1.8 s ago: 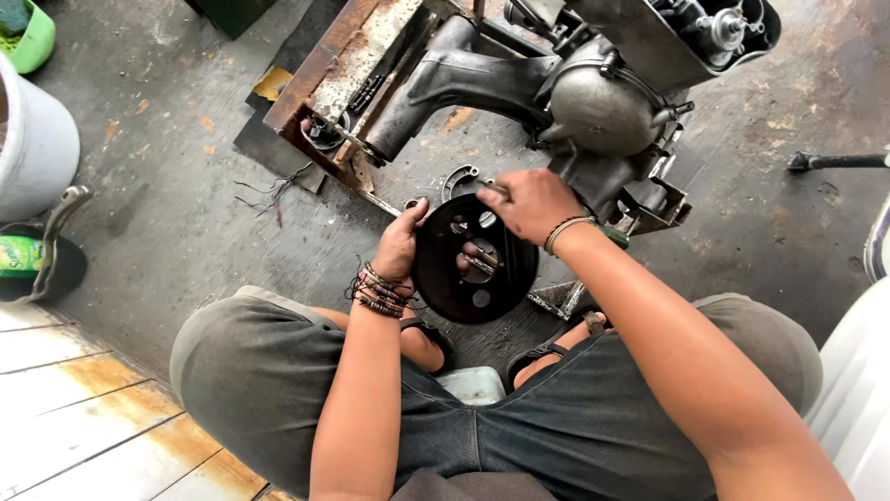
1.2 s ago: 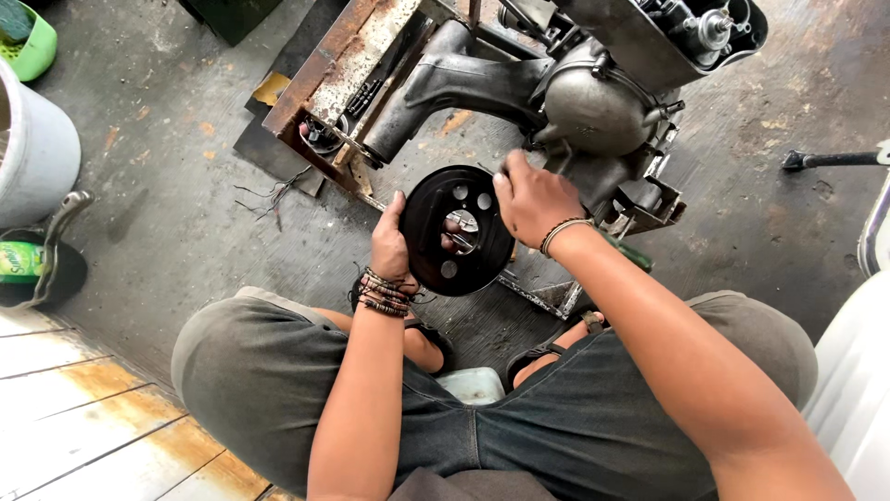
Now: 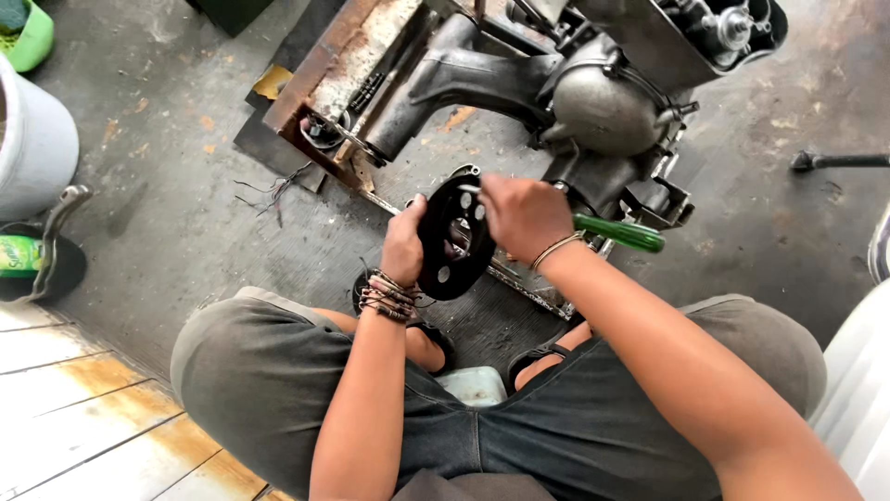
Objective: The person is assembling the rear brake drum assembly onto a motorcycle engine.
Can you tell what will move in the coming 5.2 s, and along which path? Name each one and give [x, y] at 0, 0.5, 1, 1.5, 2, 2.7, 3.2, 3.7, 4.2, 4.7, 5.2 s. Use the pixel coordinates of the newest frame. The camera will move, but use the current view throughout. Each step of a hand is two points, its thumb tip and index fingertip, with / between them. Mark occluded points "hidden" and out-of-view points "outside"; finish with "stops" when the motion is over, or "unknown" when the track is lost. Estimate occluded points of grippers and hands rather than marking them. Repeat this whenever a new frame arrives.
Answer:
round black brake backing plate: [455, 237] [461, 248] [449, 252] [463, 238] [466, 241] [455, 224] [461, 232] [460, 227] [454, 245] [475, 262] [468, 249]
green-handled screwdriver: [573, 220] [590, 218] [544, 223] [562, 205] [586, 229] [592, 207] [593, 205] [600, 214] [553, 221] [558, 210] [562, 207]
left hand: [428, 197]/[447, 220] [424, 196]/[457, 217] [443, 217]/[454, 216] [424, 195]/[450, 205] [419, 196]/[462, 217] [417, 191]/[442, 195] [434, 202]/[458, 220] [440, 197]/[447, 231] [436, 198]/[449, 221] [441, 204]/[467, 226] [414, 199]/[451, 213]
right hand: [483, 200]/[487, 200] [504, 202]/[509, 199] [460, 246]/[458, 238] [494, 186]/[509, 206] [496, 185]/[512, 186] [489, 187]/[497, 176] [500, 182]/[506, 174] [512, 182]/[517, 183] [462, 226]/[458, 215] [481, 190]/[492, 179] [492, 173]/[517, 203]

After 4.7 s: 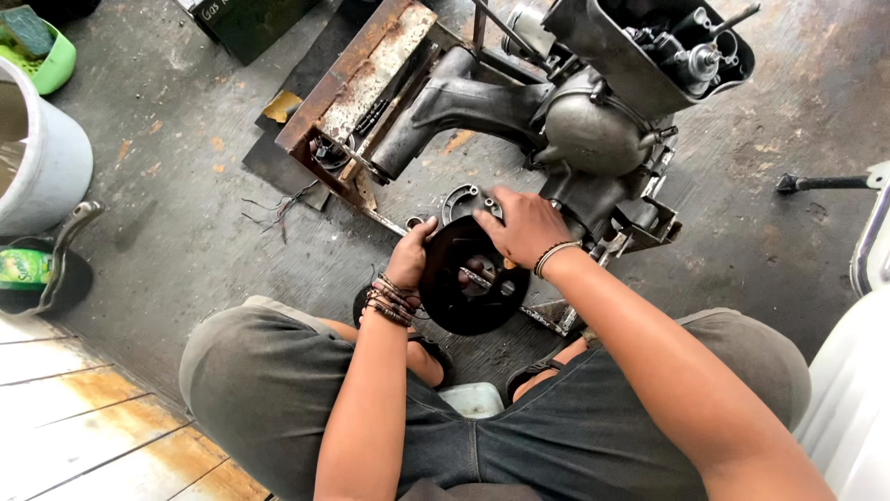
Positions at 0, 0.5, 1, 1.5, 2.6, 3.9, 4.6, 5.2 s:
round black brake backing plate: [474, 274] [468, 262] [466, 269] [470, 282] [473, 273] [439, 230] [440, 265] [427, 247]
green-handled screwdriver: [553, 225] [557, 222] [568, 236] [561, 234] [561, 233] [587, 250] [567, 249] [547, 260]
left hand: [443, 219]/[467, 240] [417, 214]/[453, 228] [436, 221]/[459, 233] [440, 239]/[450, 228] [433, 218]/[444, 232] [475, 270]/[467, 230] [459, 281]/[463, 273] [462, 283]/[453, 248]
right hand: [480, 206]/[491, 196] [491, 190]/[515, 219] [481, 228]/[486, 222] [473, 242]/[467, 239] [468, 228]/[477, 229] [497, 239]/[496, 229] [484, 239]/[478, 229] [491, 234]/[487, 226]

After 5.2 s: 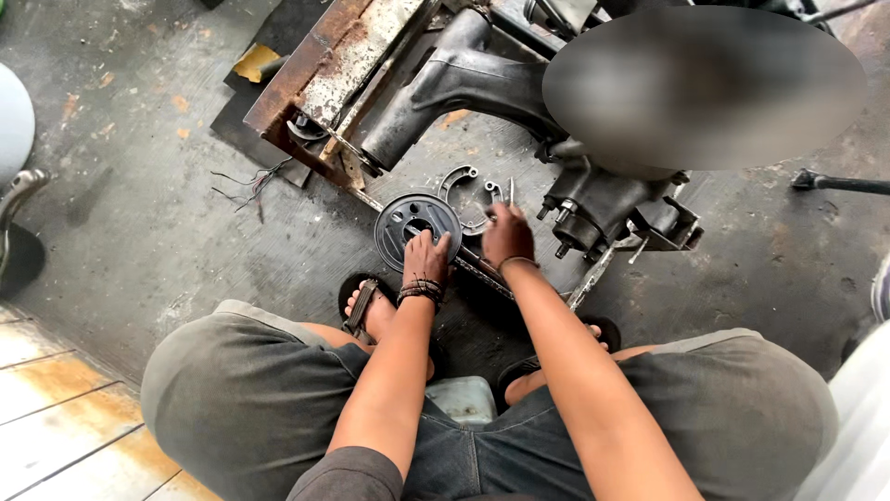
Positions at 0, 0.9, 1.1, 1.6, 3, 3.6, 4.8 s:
round black brake backing plate: [417, 232] [419, 230] [415, 231] [417, 233] [439, 206] [437, 219] [417, 233]
green-handled screwdriver: [551, 260] [524, 265] [519, 268] [518, 274] [528, 268] [537, 267] [542, 309]
left hand: [453, 272]/[445, 234] [458, 265]/[445, 230] [456, 231]/[447, 219] [457, 224]/[451, 227] [425, 196]/[427, 194] [394, 208]/[406, 208] [382, 241]/[381, 250]
right hand: [488, 224]/[484, 215] [491, 225]/[487, 219] [482, 226]/[478, 218] [469, 237]/[464, 227] [511, 240]/[510, 235] [525, 238]/[527, 236] [483, 302]/[492, 292]

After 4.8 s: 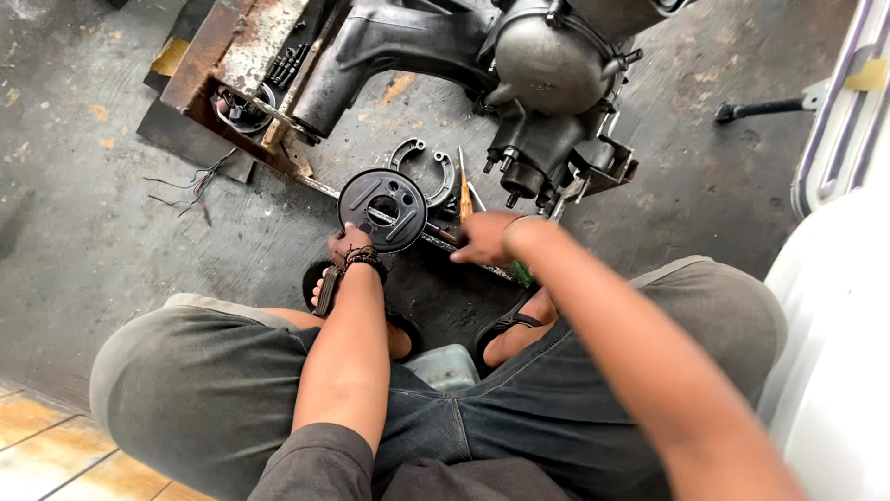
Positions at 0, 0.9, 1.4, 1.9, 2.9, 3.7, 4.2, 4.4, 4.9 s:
green-handled screwdriver: [512, 259] [515, 238] stops
left hand: [348, 223]/[348, 233] [512, 181]/[506, 182] [522, 190]/[515, 206] [531, 192]/[521, 211] [520, 189]/[506, 171] [517, 193]/[516, 180] [506, 184]/[509, 172] [501, 175]/[506, 173] [511, 167]/[508, 168]
right hand: [455, 254]/[462, 246] [554, 173]/[567, 184] [557, 176]/[565, 183] [557, 172]/[571, 184] [560, 173]/[574, 185] [568, 167]/[577, 185] [571, 170]/[573, 174] [569, 173]/[572, 178] [556, 177]/[565, 172]

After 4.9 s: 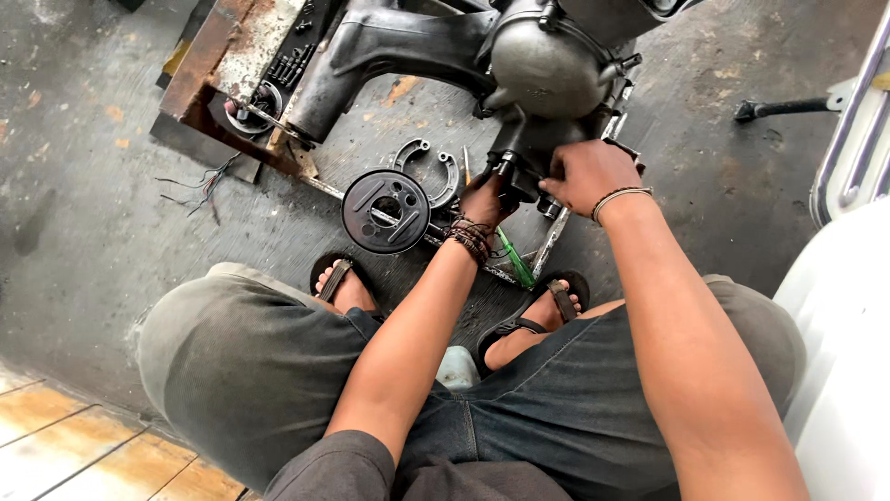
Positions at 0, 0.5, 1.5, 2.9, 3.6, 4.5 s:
left hand: [506, 170]/[505, 171] [504, 173]/[504, 175] [501, 170]/[495, 168] [489, 182]/[502, 177] [493, 179]/[504, 177] [530, 168]/[505, 176]
right hand: [546, 182]/[558, 177] [538, 186]/[548, 179] [546, 181]/[553, 177] [562, 164]/[567, 159] [571, 154]/[576, 154] [568, 154]/[573, 155]

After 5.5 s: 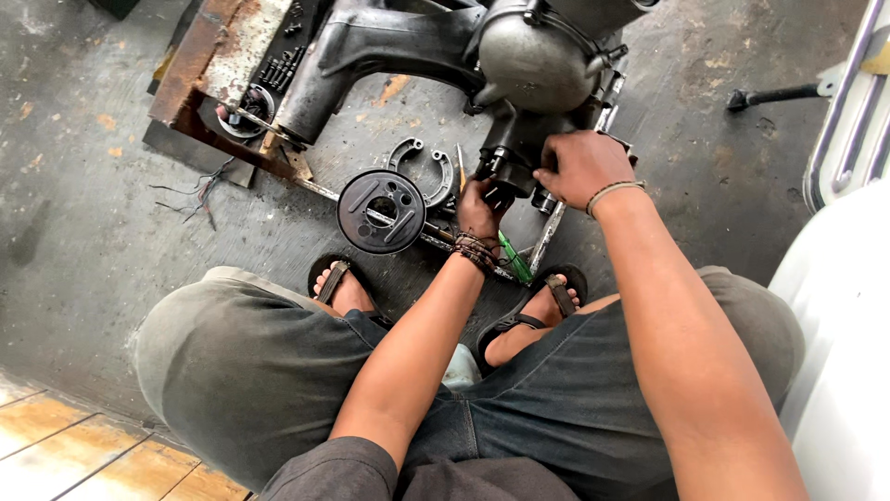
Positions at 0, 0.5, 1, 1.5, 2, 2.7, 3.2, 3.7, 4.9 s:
left hand: [490, 180]/[492, 168] [496, 172]/[494, 165] [502, 164]/[496, 165] [482, 170]/[484, 167] [500, 167]/[492, 165] [501, 162]/[493, 165] [494, 164]/[490, 165] [496, 165]/[495, 165] [517, 163]/[504, 167]
right hand: [543, 174]/[550, 167] [545, 178]/[550, 172] [538, 174]/[548, 170] [532, 183]/[542, 172] [528, 174]/[544, 167] [537, 171]/[548, 164] [545, 187]/[553, 182] [541, 192]/[551, 191] [523, 183]/[507, 191]

